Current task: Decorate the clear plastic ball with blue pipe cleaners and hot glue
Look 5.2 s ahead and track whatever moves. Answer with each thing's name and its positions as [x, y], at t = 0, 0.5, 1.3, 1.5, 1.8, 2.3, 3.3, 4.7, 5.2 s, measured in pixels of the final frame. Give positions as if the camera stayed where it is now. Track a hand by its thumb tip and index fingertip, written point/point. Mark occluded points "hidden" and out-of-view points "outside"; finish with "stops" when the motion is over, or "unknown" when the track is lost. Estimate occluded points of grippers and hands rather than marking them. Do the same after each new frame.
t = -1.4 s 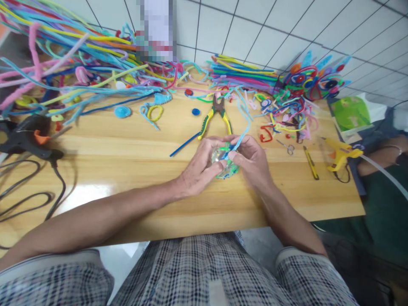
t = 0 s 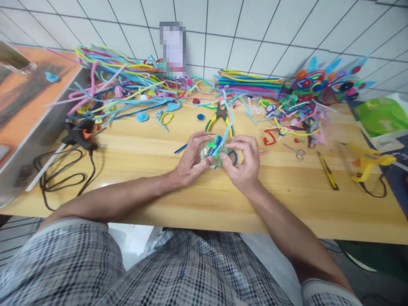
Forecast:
light blue pipe cleaner: [227, 131] [223, 134] [218, 126] [219, 127] [222, 127] [221, 128] [220, 126] stops
left hand: [214, 160]/[215, 140] [214, 158]/[215, 138] [212, 155]/[215, 138] [213, 156]/[215, 137] [213, 158]/[216, 138] [213, 159]/[216, 138] [212, 156]/[214, 137] [211, 155]/[211, 134] [211, 156]/[210, 132]
right hand: [221, 154]/[223, 147] [218, 158]/[212, 155] [220, 144]/[215, 146] [220, 145]/[215, 145] [220, 144]/[217, 146] [220, 150]/[219, 150] [209, 162]/[213, 143] [206, 165]/[212, 141] [209, 164]/[210, 141]

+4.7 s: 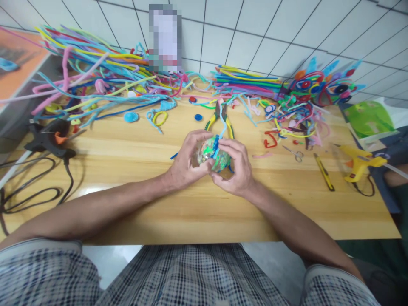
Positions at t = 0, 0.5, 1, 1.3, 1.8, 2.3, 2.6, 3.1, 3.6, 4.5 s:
left hand: [214, 162]/[213, 138] [214, 162]/[212, 136] [217, 164]/[213, 137] [216, 161]/[213, 142] [216, 163]/[215, 143] [217, 163]/[216, 145] [217, 163]/[216, 144] [217, 166]/[217, 146] [217, 161]/[215, 149] [217, 168]/[225, 154]
right hand: [208, 171]/[216, 147] [210, 170]/[214, 147] [213, 169]/[214, 150] [216, 174]/[213, 151] [219, 165]/[213, 145] [219, 165]/[215, 148] [220, 165]/[216, 148] [219, 167]/[214, 148] [218, 169]/[214, 149] [225, 158]/[217, 144]

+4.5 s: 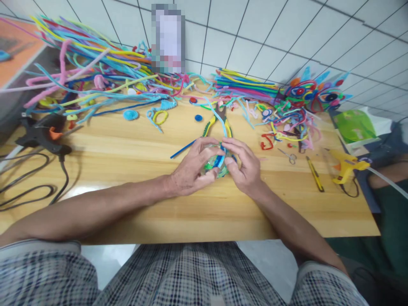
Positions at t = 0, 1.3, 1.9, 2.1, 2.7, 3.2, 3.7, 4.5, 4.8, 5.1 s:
clear plastic ball with blue trim: [217, 162] [216, 156] [217, 155] [216, 155] [218, 156] [218, 156] [218, 154] [223, 152] [224, 153] [225, 155]
light blue pipe cleaner: [225, 134] [227, 133] [235, 134] [235, 133] [237, 132] [238, 132] [240, 130] [245, 134] stops
left hand: [216, 168]/[225, 155] [217, 167]/[222, 146] [195, 143]/[209, 131] [196, 140]/[210, 132] [207, 143]/[208, 142] [208, 142]/[208, 141] [209, 140]/[209, 139] [212, 137]/[215, 136] [213, 141]/[219, 136] [213, 146]/[220, 136]
right hand: [225, 159]/[218, 145] [215, 160]/[220, 140] [221, 159]/[226, 141] [221, 160]/[228, 141] [227, 159]/[231, 141] [226, 160]/[231, 141] [224, 161]/[232, 142] [236, 154]/[230, 135] [239, 156]/[228, 135] [240, 161]/[230, 135]

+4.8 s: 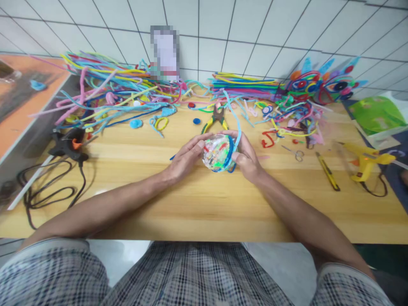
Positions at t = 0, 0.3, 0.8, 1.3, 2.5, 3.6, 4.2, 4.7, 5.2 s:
clear plastic ball with blue trim: [218, 152] [218, 155] [218, 155] [218, 153] [213, 157] [212, 158] [212, 159] [214, 157] [214, 150]
light blue pipe cleaner: [239, 131] [239, 132] [239, 131] [238, 129] [223, 129] [227, 121] [242, 127] [241, 123] [240, 111]
left hand: [205, 141]/[214, 136] [205, 146]/[214, 136] [206, 150]/[215, 137] [208, 150]/[216, 135] [218, 170]/[220, 145] [217, 171]/[219, 149] [216, 173]/[218, 151] [218, 170]/[219, 145] [220, 162]/[219, 137]
right hand: [230, 155]/[222, 135] [231, 159]/[224, 135] [230, 162]/[225, 136] [229, 158]/[226, 135] [216, 157]/[218, 142] [215, 154]/[220, 150] [216, 152]/[217, 142] [215, 154]/[217, 142] [216, 147]/[217, 136]

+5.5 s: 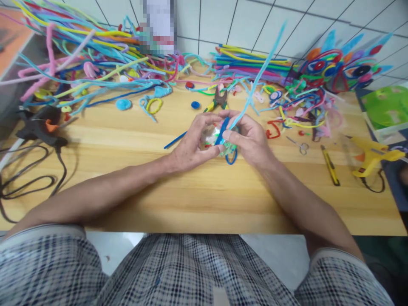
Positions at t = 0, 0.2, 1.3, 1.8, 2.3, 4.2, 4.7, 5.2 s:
light blue pipe cleaner: [251, 94] [253, 96] [254, 102] [258, 98] [261, 93] [248, 99] [247, 100] [251, 90]

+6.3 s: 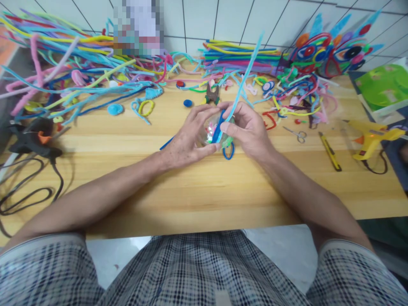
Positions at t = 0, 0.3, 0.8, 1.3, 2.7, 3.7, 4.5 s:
light blue pipe cleaner: [242, 86] [240, 87] [247, 98] [241, 104] [236, 112] [232, 116] [229, 119]
left hand: [219, 155]/[220, 110] [221, 147]/[221, 116] [222, 150]/[223, 117] [222, 150]/[223, 119] [223, 149]/[221, 115] stops

